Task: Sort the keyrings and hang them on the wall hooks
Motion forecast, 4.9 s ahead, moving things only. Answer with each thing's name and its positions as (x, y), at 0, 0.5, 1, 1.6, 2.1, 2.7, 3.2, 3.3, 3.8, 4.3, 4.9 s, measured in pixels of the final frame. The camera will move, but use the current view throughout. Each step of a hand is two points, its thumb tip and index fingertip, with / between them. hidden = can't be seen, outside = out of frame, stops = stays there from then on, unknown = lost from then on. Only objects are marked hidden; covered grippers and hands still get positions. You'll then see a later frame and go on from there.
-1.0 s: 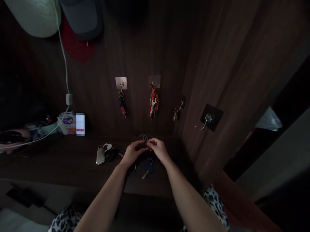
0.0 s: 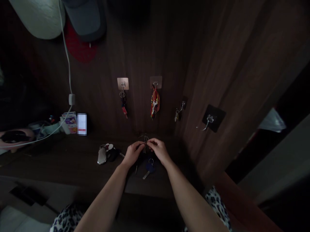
small metal keys on ring: (146, 146) (145, 143) (143, 142) (150, 138) (165, 130) (172, 111) (177, 114) stops
left hand: (144, 145)/(147, 144) (143, 143)/(144, 142) (141, 141)/(141, 142) (140, 141)/(142, 142) (144, 146)/(146, 149) (144, 146)/(146, 149) (144, 146)/(146, 149) (144, 146)/(146, 149) (144, 146)/(146, 149) (144, 145)/(145, 148) (138, 139)/(138, 134)
right hand: (147, 143)/(147, 143) (146, 142)/(146, 142) (144, 144)/(144, 145) (153, 137)/(154, 136) (166, 128)/(167, 127) (173, 109)/(174, 109) (177, 113)/(178, 114) (177, 115)/(178, 115) (169, 127)/(171, 128) (157, 136)/(159, 134) (155, 140)/(152, 140)

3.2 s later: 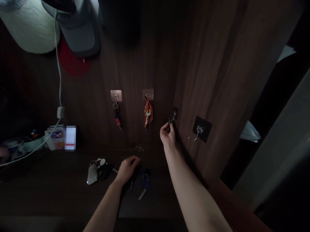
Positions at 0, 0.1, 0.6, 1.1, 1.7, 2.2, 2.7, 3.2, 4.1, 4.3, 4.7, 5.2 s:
dark key on ring: hidden hidden hidden (134, 147) (132, 148) (132, 147) (129, 152) (139, 151) (138, 154) (138, 152) (138, 152) (136, 151)
left hand: (139, 159)/(141, 162) (139, 159)/(141, 162) (139, 159)/(141, 162) (138, 158)/(140, 161) (132, 151)/(132, 146) (133, 149)/(135, 147) (130, 156)/(130, 152) (136, 154)/(136, 152) (135, 153)/(135, 153) (136, 154)/(137, 153) (135, 152)/(135, 151) (134, 151)/(133, 149)
right hand: (170, 123)/(170, 123) (170, 125)/(171, 125) (162, 137)/(165, 138) (152, 147)/(153, 145) (150, 151)/(147, 152) (150, 153)/(146, 152) (150, 152)/(146, 153) (143, 154)/(141, 151) (138, 159)/(139, 154) (138, 160)/(139, 151) (137, 158)/(139, 154) (136, 161)/(138, 150)

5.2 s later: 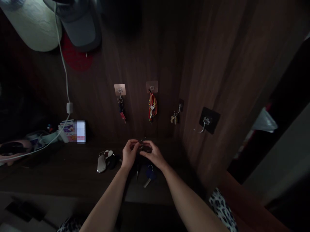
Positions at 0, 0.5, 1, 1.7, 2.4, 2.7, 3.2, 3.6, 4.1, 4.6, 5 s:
dark key on ring: (141, 144) (143, 144) (146, 144) (159, 137) (169, 123) (173, 116) stops
black car key with fob and ring: (139, 168) (139, 168) (139, 168) (139, 168) (139, 168) (139, 168) (139, 168) (139, 168) (139, 168) (139, 168) (145, 161)
left hand: (139, 144)/(138, 142) (141, 144)/(140, 143) (142, 146)/(144, 141) (143, 147)/(144, 147) (143, 149)/(145, 151) (144, 149)/(145, 151) (144, 149)/(145, 152) (144, 149)/(145, 151) (143, 149)/(145, 151) (141, 149)/(144, 149) (145, 148)/(146, 141)
right hand: (141, 153)/(143, 143) (144, 148)/(144, 145) (147, 143)/(144, 143) (161, 137)/(158, 135) (170, 120)/(168, 120) (172, 113)/(170, 113) (175, 117)/(172, 116) (174, 124)/(174, 124) (165, 136)/(166, 134) (159, 144)/(156, 144) (159, 145)/(155, 145)

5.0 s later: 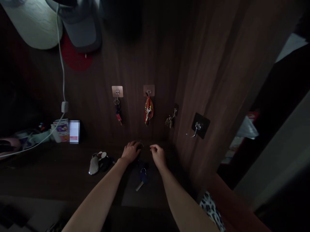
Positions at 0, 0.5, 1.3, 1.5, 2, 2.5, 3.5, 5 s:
bunch of silver keys: (140, 145) (140, 146) (132, 153) (131, 153) (137, 150) (138, 150) (151, 144) (165, 125)
left hand: (140, 150)/(141, 143) (143, 147)/(141, 145) (134, 155)/(132, 152) (133, 155)/(132, 153) (136, 148)/(134, 146) (138, 148)/(135, 147) (138, 156)/(141, 155) (140, 156)/(140, 156)
right hand: (153, 148)/(149, 147) (153, 148)/(149, 147) (152, 148)/(148, 148) (152, 148)/(148, 148) (146, 148)/(143, 148) (139, 151)/(138, 149) (153, 141)/(151, 141) (164, 122)/(163, 122)

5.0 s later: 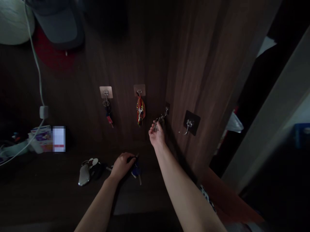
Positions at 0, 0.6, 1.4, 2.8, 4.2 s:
black car key with fob and ring: (134, 162) (133, 161) (134, 161) (131, 163) (129, 166)
blue-headed key with blue tag: (138, 171) (138, 171) (138, 171) (134, 170) (144, 160)
left hand: (134, 158)/(135, 158) (134, 158)/(135, 158) (135, 159)/(135, 158) (131, 156)/(134, 156) (127, 162)/(127, 164)
right hand: (157, 122)/(156, 122) (159, 117)/(158, 116) (150, 143)/(152, 142) (137, 164)/(134, 164) (148, 150)/(144, 150)

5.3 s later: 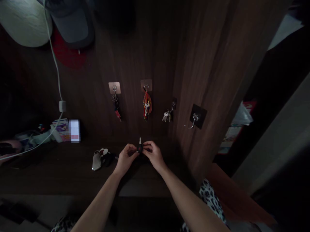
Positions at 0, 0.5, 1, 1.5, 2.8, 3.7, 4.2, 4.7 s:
black car key with fob and ring: (140, 148) (145, 149) (164, 144) (178, 138) (186, 142) stops
black key with long blade: (108, 159) (108, 159) (108, 159) (108, 159) (108, 159) (113, 157) (127, 160) (135, 156)
left hand: (139, 152)/(136, 150) (140, 153)/(140, 146) (139, 152)/(141, 151) (140, 153)/(141, 154) (136, 152)/(138, 151) (124, 154)/(130, 150) (127, 149)/(130, 145) (125, 147)/(128, 145)
right hand: (141, 150)/(144, 145) (146, 145)/(146, 143) (166, 137)/(166, 136) (184, 131)/(183, 130) (163, 141)/(162, 141) (146, 147)/(146, 148) (142, 153)/(140, 150) (132, 159)/(132, 153)

